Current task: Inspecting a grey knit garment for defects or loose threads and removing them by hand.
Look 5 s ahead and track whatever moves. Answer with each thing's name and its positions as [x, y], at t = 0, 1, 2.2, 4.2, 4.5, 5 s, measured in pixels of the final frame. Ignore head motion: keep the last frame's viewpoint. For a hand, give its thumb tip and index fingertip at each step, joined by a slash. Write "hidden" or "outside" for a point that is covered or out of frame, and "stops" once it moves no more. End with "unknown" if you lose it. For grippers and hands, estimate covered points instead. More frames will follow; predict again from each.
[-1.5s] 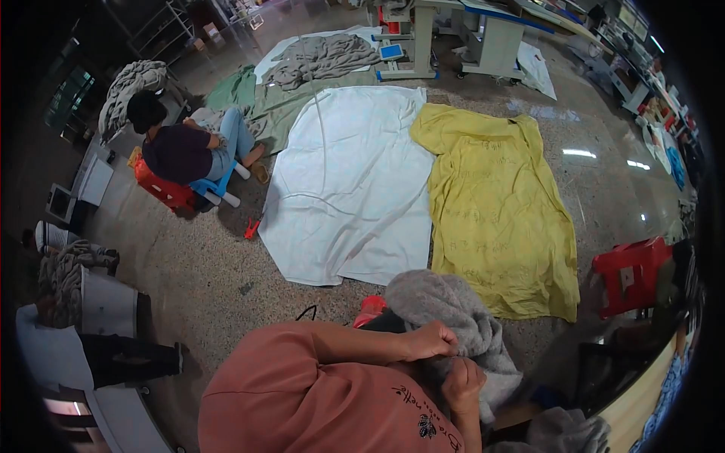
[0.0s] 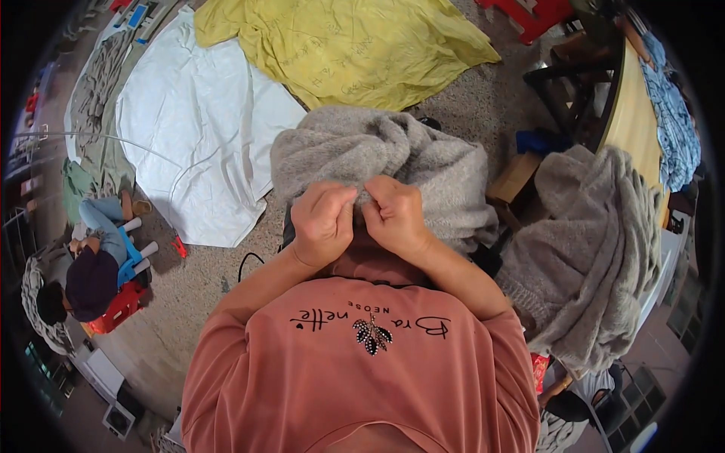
grey knit cardigan: [379, 164] [383, 168] outside [377, 31] stops
grey knit cardigan: [583, 255] [583, 255] [583, 255] [284, 214] [248, 222] [425, 172]
left hand: [348, 195]/[353, 192] [371, 170]/[378, 157] outside unknown
right hand: [369, 201]/[373, 198] [439, 244]/[447, 221] [426, 220]/[427, 208] [519, 221]/[550, 195] [430, 182]/[436, 164] [455, 310]/[460, 299]

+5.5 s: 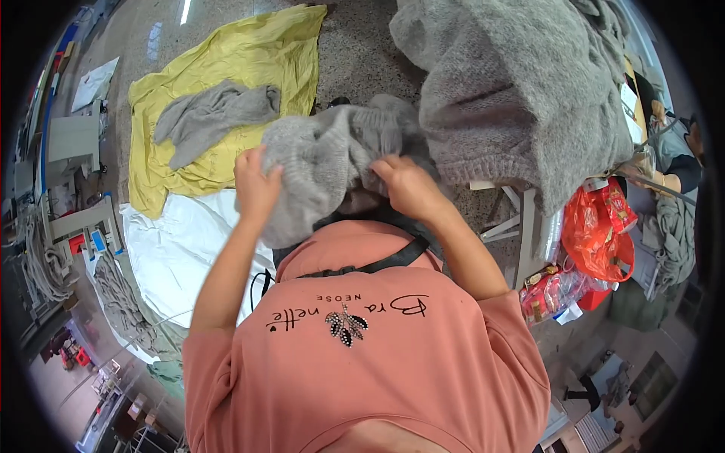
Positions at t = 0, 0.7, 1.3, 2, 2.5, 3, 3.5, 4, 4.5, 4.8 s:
grey knit cardigan: [334, 159] [306, 167] [288, 163] [362, 172] [328, 172] [330, 169] [335, 169] stops
left hand: [275, 161]/[263, 147] [242, 200]/[236, 201] [140, 189]/[149, 172] [396, 215]/[395, 207] [347, 202]/[351, 185] [325, 186]/[325, 170] [340, 186]/[339, 169] [346, 201]/[347, 195] [345, 206]/[345, 202] [318, 186]/[324, 172]
right hand: [384, 181]/[382, 173] [371, 158]/[384, 118] [391, 206]/[381, 188] [455, 255]/[452, 237] [359, 186]/[357, 176] [361, 186]/[359, 171] [354, 183]/[354, 181] [350, 188]/[349, 190] [348, 187]/[349, 187] [378, 205]/[374, 190]

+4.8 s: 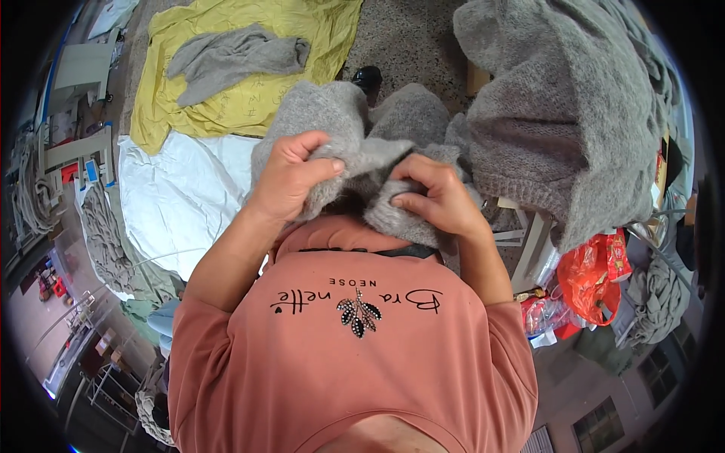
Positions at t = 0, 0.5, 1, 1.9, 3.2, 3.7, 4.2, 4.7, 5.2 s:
grey knit cardigan: [357, 147] [366, 154] [342, 146] [342, 137] [350, 142] [345, 139] [353, 138] [356, 150] [350, 137]
left hand: [342, 165]/[351, 150] [299, 147]/[309, 124] [346, 179]/[356, 164] [346, 176]/[349, 169] [352, 168]/[344, 176] [354, 175]/[353, 173] [333, 157]/[341, 154] [327, 198]/[330, 185] [373, 172]/[372, 175]
right hand: [400, 197]/[399, 181] [483, 272]/[493, 267] [372, 199]/[366, 197] [375, 180]/[358, 167] [418, 139]/[413, 133] [361, 176]/[361, 147] [382, 162]/[384, 144] [468, 172]/[467, 155] [379, 233]/[365, 222]

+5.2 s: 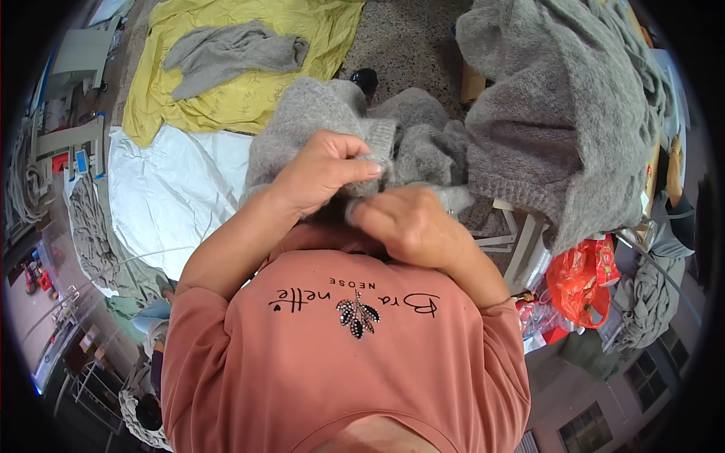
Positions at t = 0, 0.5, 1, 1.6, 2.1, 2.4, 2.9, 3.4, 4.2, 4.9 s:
grey knit cardigan: [357, 134] [354, 127] [351, 130] [355, 130] [354, 139] [349, 133] [364, 144] [366, 145] [348, 132] [353, 126]
left hand: [377, 169]/[376, 173] [366, 176]/[365, 173] [355, 170]/[359, 166] [351, 166]/[356, 164] [335, 173]/[338, 173] [343, 175]/[343, 174] [323, 142]/[325, 138] [323, 138]/[328, 131] [362, 167]/[366, 171] [360, 175]/[364, 163]
right hand: [380, 230]/[368, 219] [385, 180]/[378, 171] [381, 175]/[373, 162] [381, 170]/[371, 156] [404, 159]/[398, 148] [357, 176]/[358, 167] [433, 179]/[437, 162] [442, 181]/[441, 163] [380, 187]/[374, 177] [380, 175]/[375, 170]

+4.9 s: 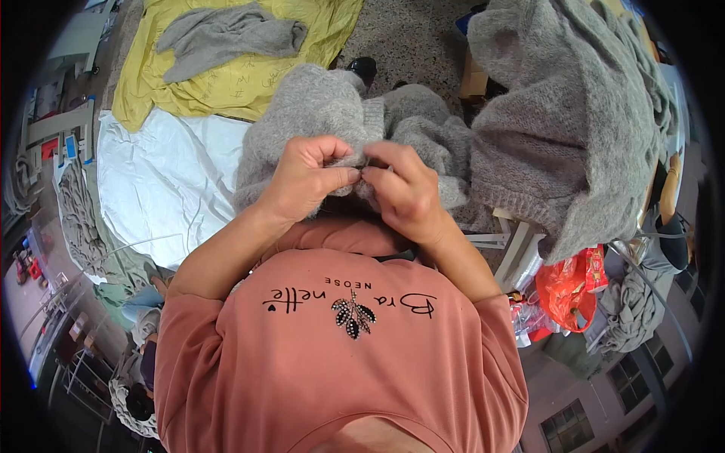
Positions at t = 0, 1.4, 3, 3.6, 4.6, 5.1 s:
left hand: [356, 176]/[361, 164] [304, 156]/[310, 147] [315, 161]/[324, 150] [367, 160]/[370, 160] [350, 166]/[353, 161] [355, 170]/[357, 166]
right hand: [377, 177]/[373, 173] [401, 157]/[397, 147] [424, 181]/[430, 167] [376, 207]/[374, 201] [368, 172]/[359, 159] [380, 180]/[361, 165]

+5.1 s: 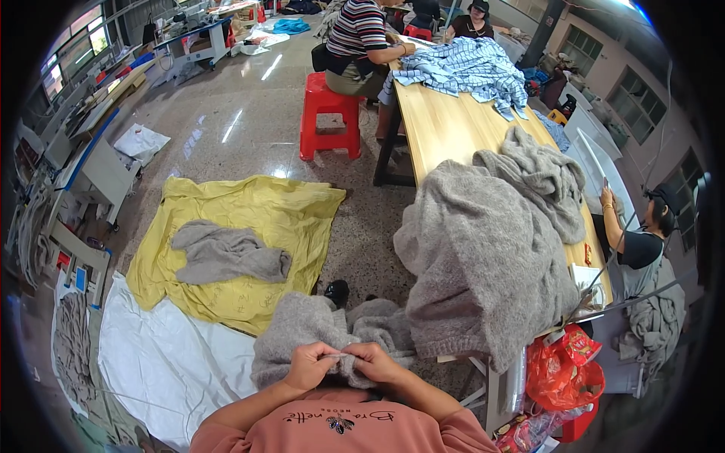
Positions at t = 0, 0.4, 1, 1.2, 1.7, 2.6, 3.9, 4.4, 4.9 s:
grey knit cardigan: [331, 333] [333, 331] [314, 331] [310, 336] [332, 326] [317, 334] [365, 301] [365, 301] hidden
grey knit cardigan: [485, 260] [485, 260] [485, 260] [485, 260] [485, 260] [485, 260] [485, 260] [431, 277] [328, 301]
left hand: [337, 358]/[338, 356] [335, 358]/[336, 356] [321, 345]/[327, 341] [330, 353]/[330, 344] [328, 354]/[328, 352] [331, 342]/[329, 340] [494, 334]/[516, 326] unknown
right hand: [354, 363]/[340, 355] [351, 362]/[340, 356] [342, 348]/[343, 344] [352, 358]/[347, 345] [350, 361]/[340, 348] [351, 359]/[345, 352] [351, 379]/[354, 373] [441, 323]/[481, 308] [449, 444]/[435, 434]

